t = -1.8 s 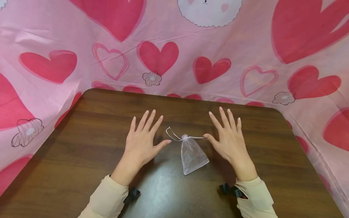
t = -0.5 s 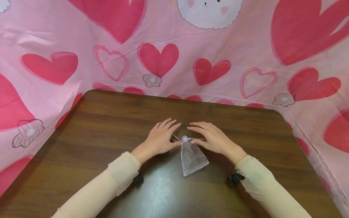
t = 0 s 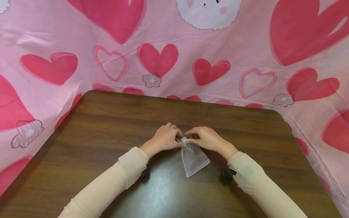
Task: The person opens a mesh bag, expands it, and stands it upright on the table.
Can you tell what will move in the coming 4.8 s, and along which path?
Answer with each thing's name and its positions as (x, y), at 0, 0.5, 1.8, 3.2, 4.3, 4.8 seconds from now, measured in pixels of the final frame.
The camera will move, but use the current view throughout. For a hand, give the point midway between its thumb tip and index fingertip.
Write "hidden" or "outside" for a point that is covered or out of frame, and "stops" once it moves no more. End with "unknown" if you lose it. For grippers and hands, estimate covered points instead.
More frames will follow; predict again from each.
sheer white mesh drawstring bag: (193, 158) (192, 161) (185, 157) (183, 156) (183, 153) (186, 152)
left hand: (184, 143) (183, 146) (185, 146) (180, 144) (177, 142) (175, 141)
right hand: (186, 140) (186, 145) (191, 146) (190, 146) (191, 145) (194, 143)

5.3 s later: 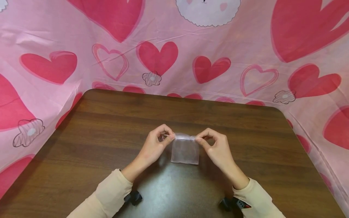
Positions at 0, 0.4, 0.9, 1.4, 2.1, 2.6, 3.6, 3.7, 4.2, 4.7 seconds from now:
sheer white mesh drawstring bag: (185, 150) (184, 149) (183, 147) (184, 144) (184, 141) (186, 140) (187, 136) (188, 135) (192, 129) (187, 121)
left hand: (174, 137) (173, 136) (171, 134) (171, 132) (170, 131) (174, 135) (172, 129) (171, 127) (176, 138) (175, 134)
right hand: (196, 140) (197, 139) (199, 137) (199, 134) (199, 132) (201, 131) (198, 139) (199, 137) (204, 132) (196, 136)

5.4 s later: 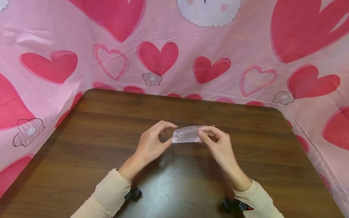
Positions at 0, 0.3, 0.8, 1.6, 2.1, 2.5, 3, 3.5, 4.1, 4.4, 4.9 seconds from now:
sheer white mesh drawstring bag: (189, 134) (186, 136) (186, 139) (187, 142) (187, 144) (189, 146) (186, 147) (184, 139) (184, 138) (186, 138) (185, 142)
left hand: (176, 135) (176, 134) (173, 136) (181, 139) (183, 139) (187, 140) (186, 144) (180, 134) (187, 140) (184, 138) (184, 138)
right hand: (199, 133) (198, 135) (203, 132) (195, 139) (194, 138) (192, 139) (191, 138) (197, 134) (190, 140) stops

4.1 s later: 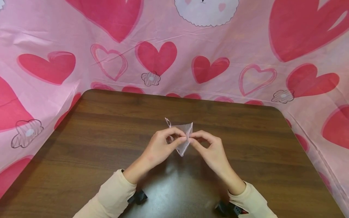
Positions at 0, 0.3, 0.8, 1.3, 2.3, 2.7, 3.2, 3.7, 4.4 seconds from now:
sheer white mesh drawstring bag: (183, 137) (185, 138) (184, 142) (182, 145) (184, 148) (182, 147) (186, 147) (183, 145) (183, 146)

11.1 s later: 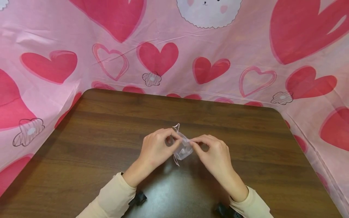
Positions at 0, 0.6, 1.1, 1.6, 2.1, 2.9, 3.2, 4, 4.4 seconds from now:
left hand: (180, 141) (186, 143) (179, 141) (187, 145) (181, 140) (182, 146) (180, 145) (183, 147) (181, 144)

